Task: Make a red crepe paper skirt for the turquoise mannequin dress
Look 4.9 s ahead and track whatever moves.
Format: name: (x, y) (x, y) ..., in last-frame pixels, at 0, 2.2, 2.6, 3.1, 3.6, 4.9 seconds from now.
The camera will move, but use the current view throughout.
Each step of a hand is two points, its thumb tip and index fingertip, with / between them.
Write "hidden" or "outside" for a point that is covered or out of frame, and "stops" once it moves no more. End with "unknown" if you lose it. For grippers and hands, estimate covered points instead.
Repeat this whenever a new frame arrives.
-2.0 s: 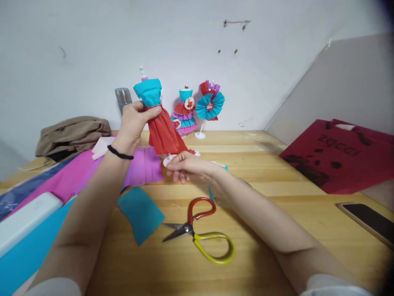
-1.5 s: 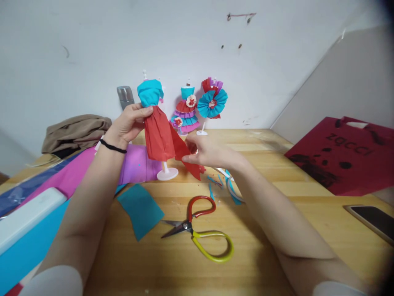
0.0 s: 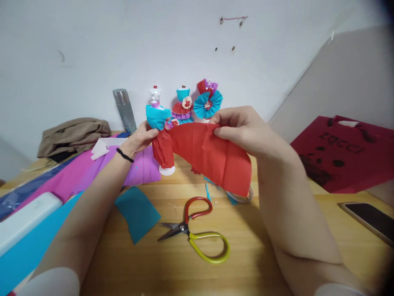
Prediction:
left hand: (161, 130)/(166, 119) (161, 127)/(166, 123) (167, 130)/(172, 124) (167, 135)/(172, 126) (170, 125)/(172, 129) (163, 120)/(168, 128)
right hand: (209, 132)/(219, 136) (211, 137)/(210, 139) (182, 136)/(181, 124) (186, 136)/(195, 140) (193, 131)/(199, 136) (186, 173)/(189, 177)

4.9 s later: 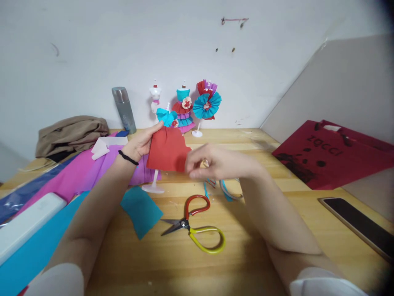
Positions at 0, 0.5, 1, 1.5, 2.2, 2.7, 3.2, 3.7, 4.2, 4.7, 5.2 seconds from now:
mini mannequin with turquoise bodice and red crepe skirt: (163, 144) (157, 140) (156, 139) (154, 136) (158, 138) (156, 137) (157, 137) (157, 138) (157, 137) (159, 138) (162, 142)
scissors with red and yellow handles: (188, 224) (189, 225) (195, 227) (189, 181) (186, 183) (187, 180) (187, 179) (186, 176) (185, 172) (186, 169) (189, 166)
left hand: (165, 122)/(169, 130) (153, 120)/(158, 125) (152, 119)/(156, 125) (149, 114)/(156, 121) (153, 120)/(161, 125) (152, 116)/(158, 123) (152, 117)/(161, 124) (153, 118)/(161, 124) (153, 117)/(161, 123) (155, 116)/(162, 124) (157, 122)/(166, 127)
right hand: (189, 176)/(191, 179) (202, 228)/(181, 214) (203, 237)/(189, 222) (184, 198)/(178, 185) (187, 185)/(174, 189) (186, 179)/(175, 184) (183, 179)/(175, 184) (181, 173)/(176, 184) (178, 169)/(178, 181) (180, 165)/(180, 180) (182, 161)/(181, 175)

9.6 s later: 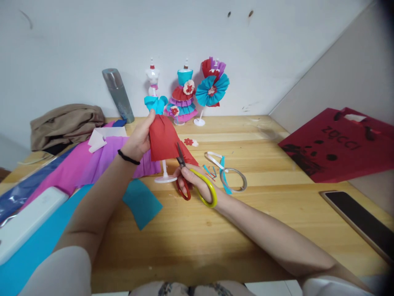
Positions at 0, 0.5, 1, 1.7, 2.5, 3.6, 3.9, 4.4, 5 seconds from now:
left hand: (152, 109)/(162, 118) (154, 111)/(165, 118) (152, 110)/(163, 118) (154, 108)/(161, 117) (154, 109)/(163, 118) (155, 111)/(164, 119) (157, 110)/(166, 120) (161, 109)/(171, 120) (162, 110)/(172, 120)

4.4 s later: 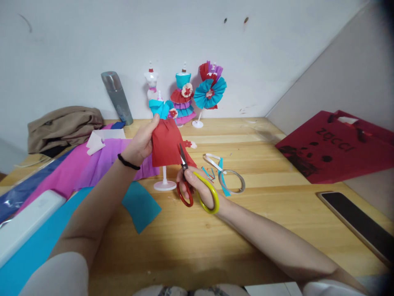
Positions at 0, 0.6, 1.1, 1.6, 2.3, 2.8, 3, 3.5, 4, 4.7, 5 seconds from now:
left hand: (160, 112)/(169, 122) (161, 113)/(171, 123) (164, 112)/(176, 122) (166, 114)/(176, 123) (164, 113)/(174, 121) (165, 113)/(176, 125) (165, 113)/(175, 125) (166, 115)/(174, 127) (169, 116)/(178, 124) (171, 116)/(183, 129) (170, 116)/(183, 129)
right hand: (183, 168)/(180, 185) (182, 167)/(181, 183) (186, 170)/(179, 183) (185, 170)/(180, 184) (185, 171)/(181, 189) (184, 172)/(178, 188) (187, 173)/(178, 188) stops

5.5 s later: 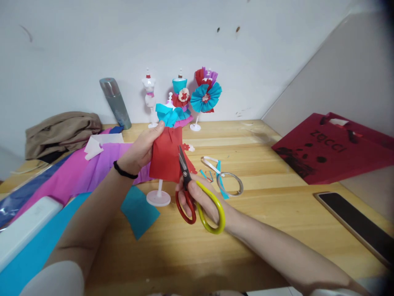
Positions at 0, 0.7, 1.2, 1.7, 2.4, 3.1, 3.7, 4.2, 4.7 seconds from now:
scissors with red and yellow handles: (188, 182) (189, 180) (190, 182) (191, 180) (192, 182) (193, 182) (194, 182) (193, 186) (198, 178)
left hand: (167, 120)/(177, 132) (172, 125)/(182, 138) (173, 123)/(182, 136) (175, 127)/(176, 141) (175, 127)/(175, 143) (176, 130)/(177, 140) (180, 132)/(173, 144) (172, 122)/(162, 142) (157, 115)/(171, 127)
right hand: (188, 180)/(179, 191) (188, 176)/(179, 192) (191, 179)/(179, 191) (192, 177)/(179, 189) (194, 178)/(181, 191) (196, 177)/(181, 191) (193, 178)/(181, 191) (191, 182)/(179, 195) (186, 179)/(186, 183)

